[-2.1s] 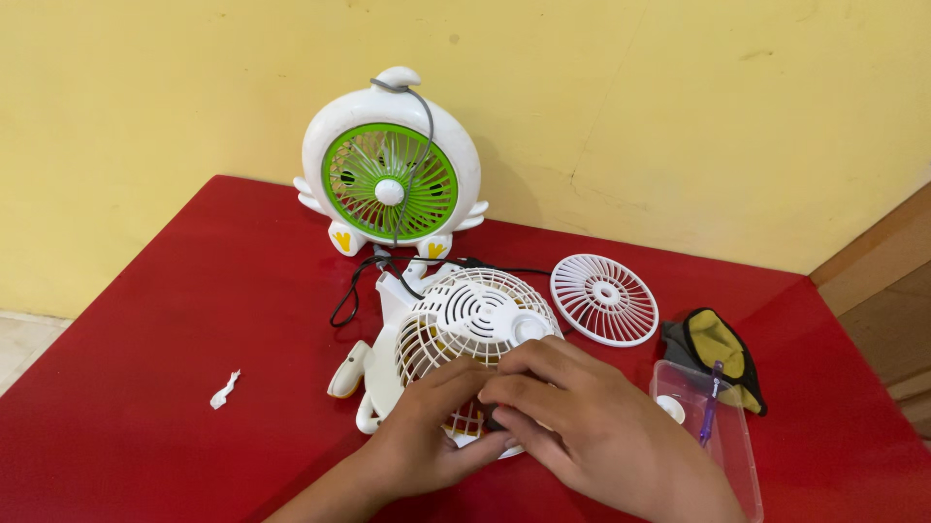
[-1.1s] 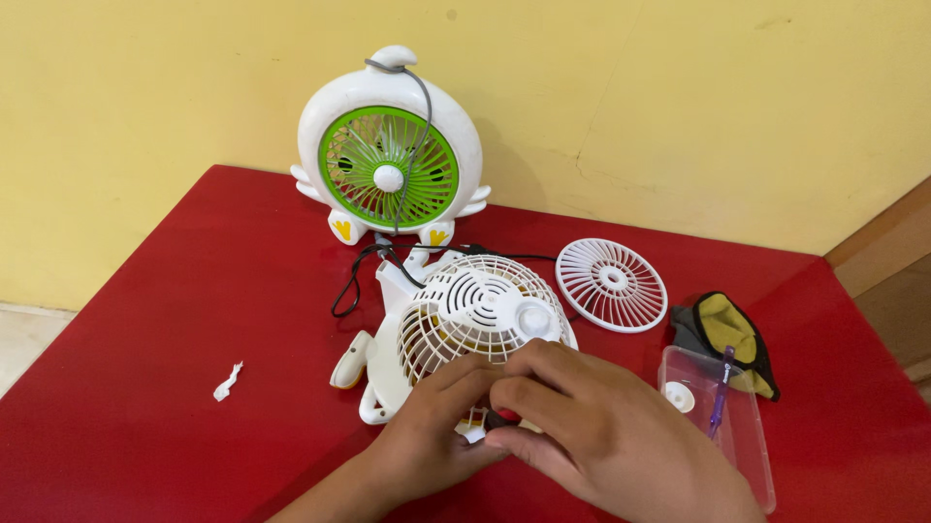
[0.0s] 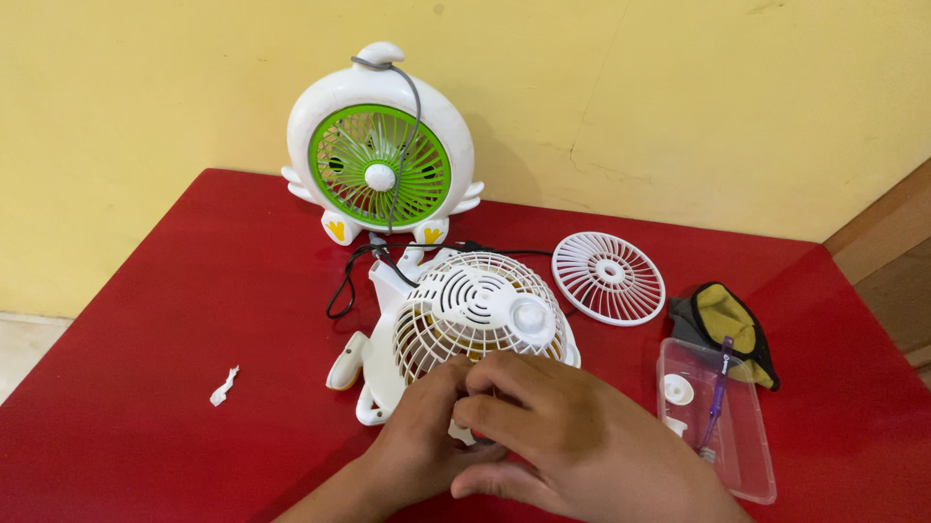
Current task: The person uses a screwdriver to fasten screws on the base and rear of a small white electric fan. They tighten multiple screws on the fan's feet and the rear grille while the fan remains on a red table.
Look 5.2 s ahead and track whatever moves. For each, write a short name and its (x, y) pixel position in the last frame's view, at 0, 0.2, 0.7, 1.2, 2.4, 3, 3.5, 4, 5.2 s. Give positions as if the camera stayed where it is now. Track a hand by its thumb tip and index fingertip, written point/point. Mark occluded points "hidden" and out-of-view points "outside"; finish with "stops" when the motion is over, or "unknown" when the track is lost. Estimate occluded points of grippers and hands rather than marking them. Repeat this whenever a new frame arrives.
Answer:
left hand: (508, 446)/(491, 384) (508, 441)/(494, 375) (482, 420)/(463, 361) (506, 429)/(495, 367) (509, 437)/(484, 346) (510, 436)/(477, 367) (496, 438)/(501, 370) (508, 441)/(506, 379) (497, 431)/(475, 399)
right hand: (463, 498)/(470, 430) (466, 445)/(461, 417) (496, 447)/(453, 389) (463, 431)/(457, 372) (527, 445)/(480, 425) (485, 432)/(481, 395) (504, 422)/(485, 406) (513, 420)/(503, 417) (508, 424)/(486, 410)

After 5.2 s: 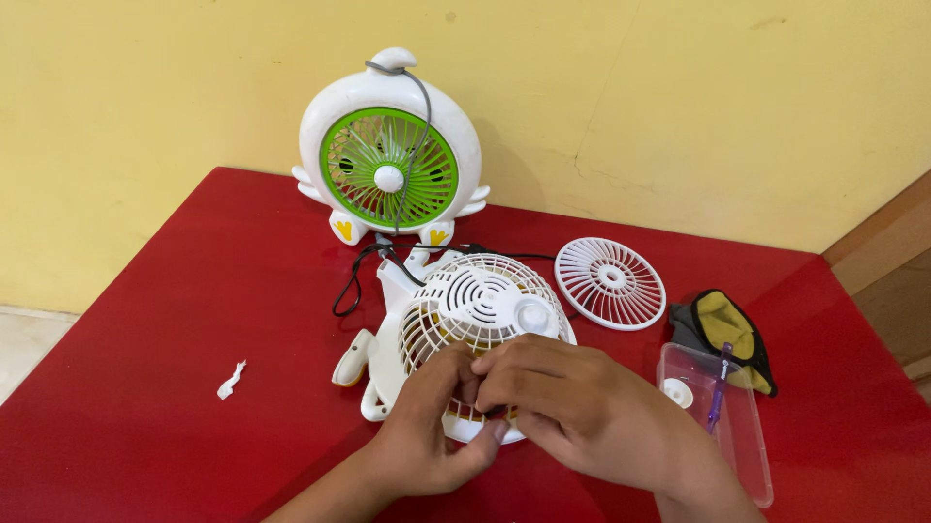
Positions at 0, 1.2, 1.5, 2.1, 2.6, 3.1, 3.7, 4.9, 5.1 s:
red and black screwdriver: (496, 411) (484, 414) (489, 411) (482, 409) (490, 415) (491, 410) (484, 402) (498, 389) (494, 391)
left hand: (498, 428)/(476, 396) (511, 435)/(477, 390) (512, 437)/(483, 362) (510, 431)/(506, 381) (516, 438)/(505, 377) (501, 428)/(494, 376) (510, 423)/(489, 374) (511, 422)/(499, 360) (516, 423)/(495, 360)
right hand: (510, 419)/(488, 405) (482, 443)/(477, 403) (493, 423)/(481, 398) (505, 418)/(485, 407) (491, 421)/(484, 397) (515, 418)/(494, 398) (513, 428)/(476, 375) (498, 409)/(484, 379) (493, 411)/(475, 380)

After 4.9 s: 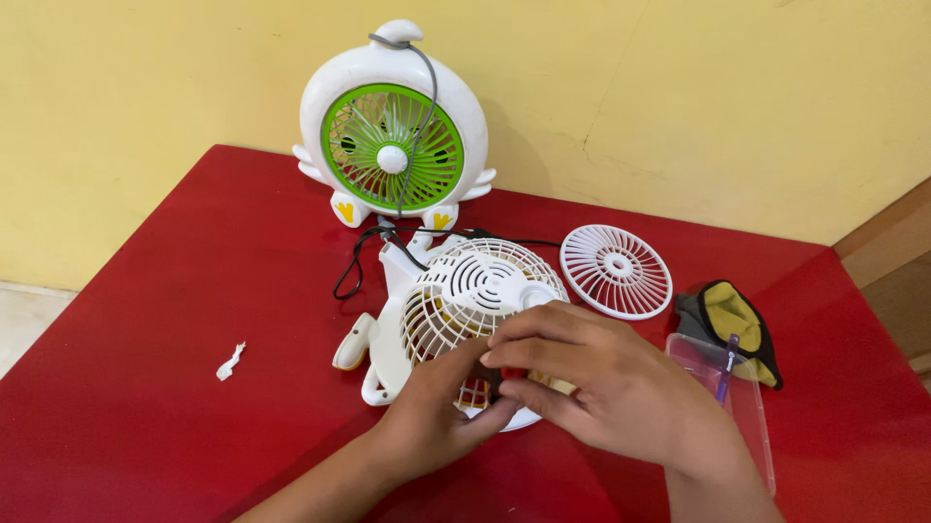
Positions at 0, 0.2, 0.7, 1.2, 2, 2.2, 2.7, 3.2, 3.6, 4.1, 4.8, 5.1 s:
red and black screwdriver: (506, 378) (502, 380) (490, 394) (494, 411) (503, 362) (508, 362) (485, 379) (511, 368) (507, 371) (506, 377) stops
left hand: (516, 410)/(507, 348) (522, 412)/(502, 348) (522, 418)/(498, 338) (508, 430)/(505, 319) (493, 388)/(513, 309) (505, 396)/(514, 321) (515, 398)/(482, 358) (499, 403)/(505, 345) (506, 404)/(505, 336) (511, 413)/(516, 351) (502, 409)/(513, 341) (510, 413)/(500, 346)
right hand: (507, 398)/(495, 366) (501, 399)/(485, 367) (498, 405)/(485, 378) (520, 421)/(498, 411) (514, 373)/(536, 323) (520, 381)/(529, 333) (498, 403)/(495, 361) (491, 381)/(519, 351) (502, 394)/(529, 349) (483, 393)/(537, 374) (499, 400)/(524, 358) (497, 407)/(513, 363)

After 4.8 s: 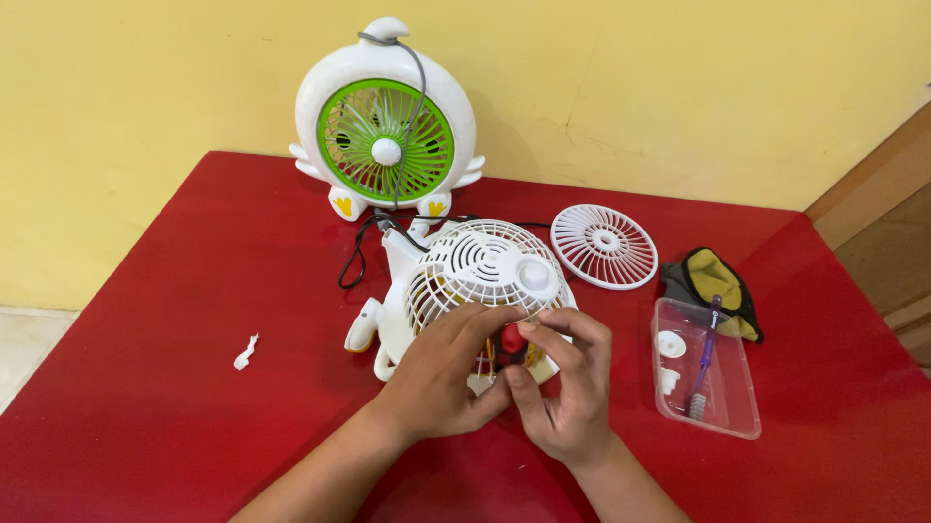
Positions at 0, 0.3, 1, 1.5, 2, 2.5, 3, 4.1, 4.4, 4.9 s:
red and black screwdriver: (509, 346) (506, 349) (506, 347) (492, 352) (509, 335) (503, 335) (517, 337) (506, 334) (510, 326) (516, 338)
left hand: (510, 377)/(516, 312) (517, 381)/(504, 319) (520, 371)/(511, 319) (512, 370)/(513, 320) (506, 364)/(509, 302) (509, 364)/(508, 307) (505, 366)/(505, 315) (450, 311)/(479, 283) (467, 305)/(488, 273) (469, 307)/(486, 277)
right hand: (507, 368)/(528, 327) (506, 374)/(518, 331) (528, 374)/(518, 323) (487, 401)/(466, 364) (517, 362)/(518, 317) (514, 356)/(511, 318) (500, 355)/(533, 318) (510, 347)/(514, 304) (503, 341)/(515, 301) (479, 360)/(523, 311)

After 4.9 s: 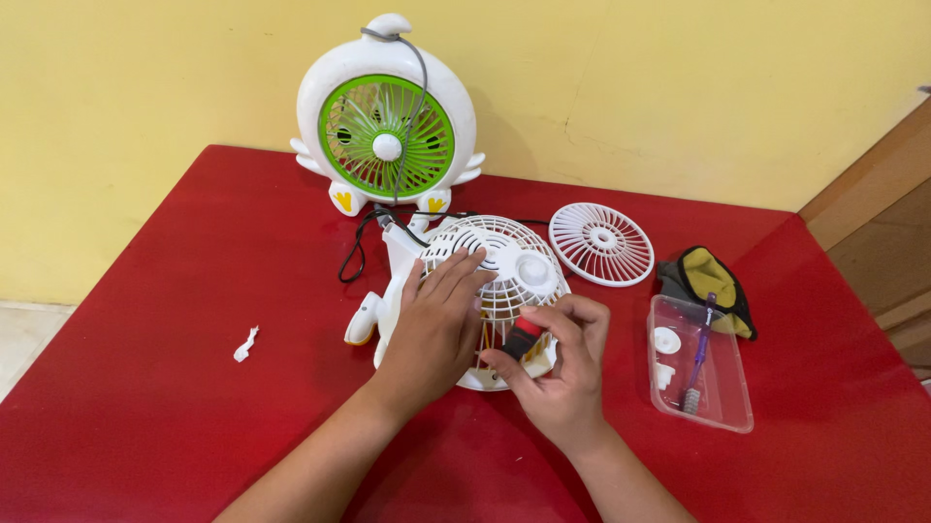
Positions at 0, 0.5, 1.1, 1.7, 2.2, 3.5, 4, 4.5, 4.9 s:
left hand: (473, 307)/(490, 277) (475, 309)/(490, 279) (475, 308)/(490, 278) (476, 309)/(491, 280) (476, 310)/(491, 279) (474, 311)/(490, 277) (476, 309)/(489, 278) (496, 331)/(493, 278) (503, 353)/(499, 279)
right hand: (483, 359)/(528, 311) (503, 363)/(515, 324) (507, 359)/(515, 324) (494, 367)/(518, 323) (488, 359)/(520, 323) (497, 357)/(521, 310) (518, 338)/(523, 298) (518, 349)/(517, 307) (526, 339)/(542, 289)

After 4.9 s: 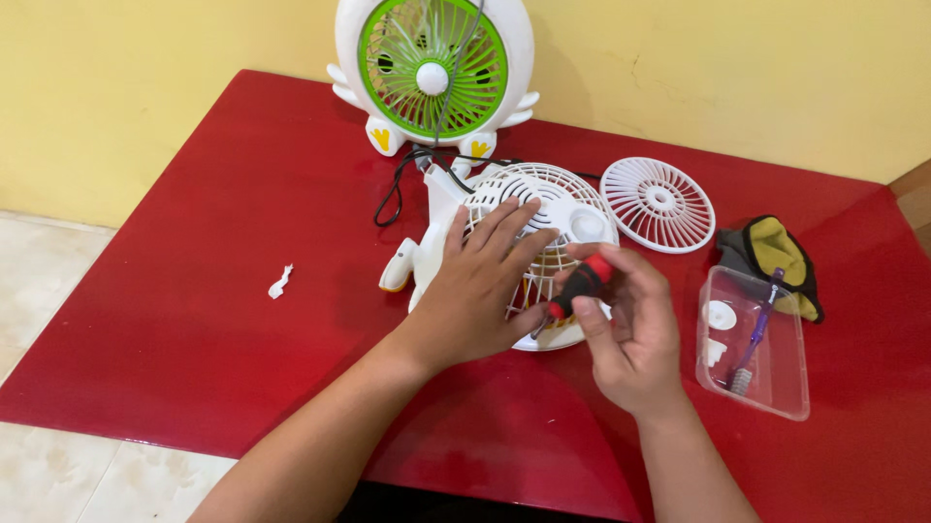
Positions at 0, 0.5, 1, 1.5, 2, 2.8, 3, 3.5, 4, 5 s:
red and black screwdriver: (576, 291) (695, 258) (773, 245) (752, 231) (755, 273) (687, 272) (629, 278) (606, 281) (585, 287) (552, 315)
small white fan with orange blades: (512, 253) (517, 252) (517, 255) (509, 229) (506, 217) (499, 224) (491, 231) (487, 233) (488, 233) (498, 248)
clear plastic tray with toothbrush and small parts: (754, 343) (754, 343) (754, 343) (754, 343) (754, 343) (746, 380) (763, 371) stops
left hand: (546, 313)/(553, 232) (531, 314)/(554, 234) (477, 300)/(535, 242) (469, 280)/(526, 226) (469, 281)/(524, 228) (467, 297)/(522, 231) (510, 307)/(524, 238) (532, 324)/(531, 235) (523, 317)/(537, 232) (510, 311)/(523, 240)
right hand: (578, 302)/(605, 248) (688, 250)/(741, 218) (762, 242)/(799, 206) (737, 251)/(769, 212) (746, 270)/(739, 290) (684, 280)/(716, 249) (621, 288)/(675, 253) (598, 295)/(641, 251) (575, 305)/(610, 257) (552, 283)/(590, 280)

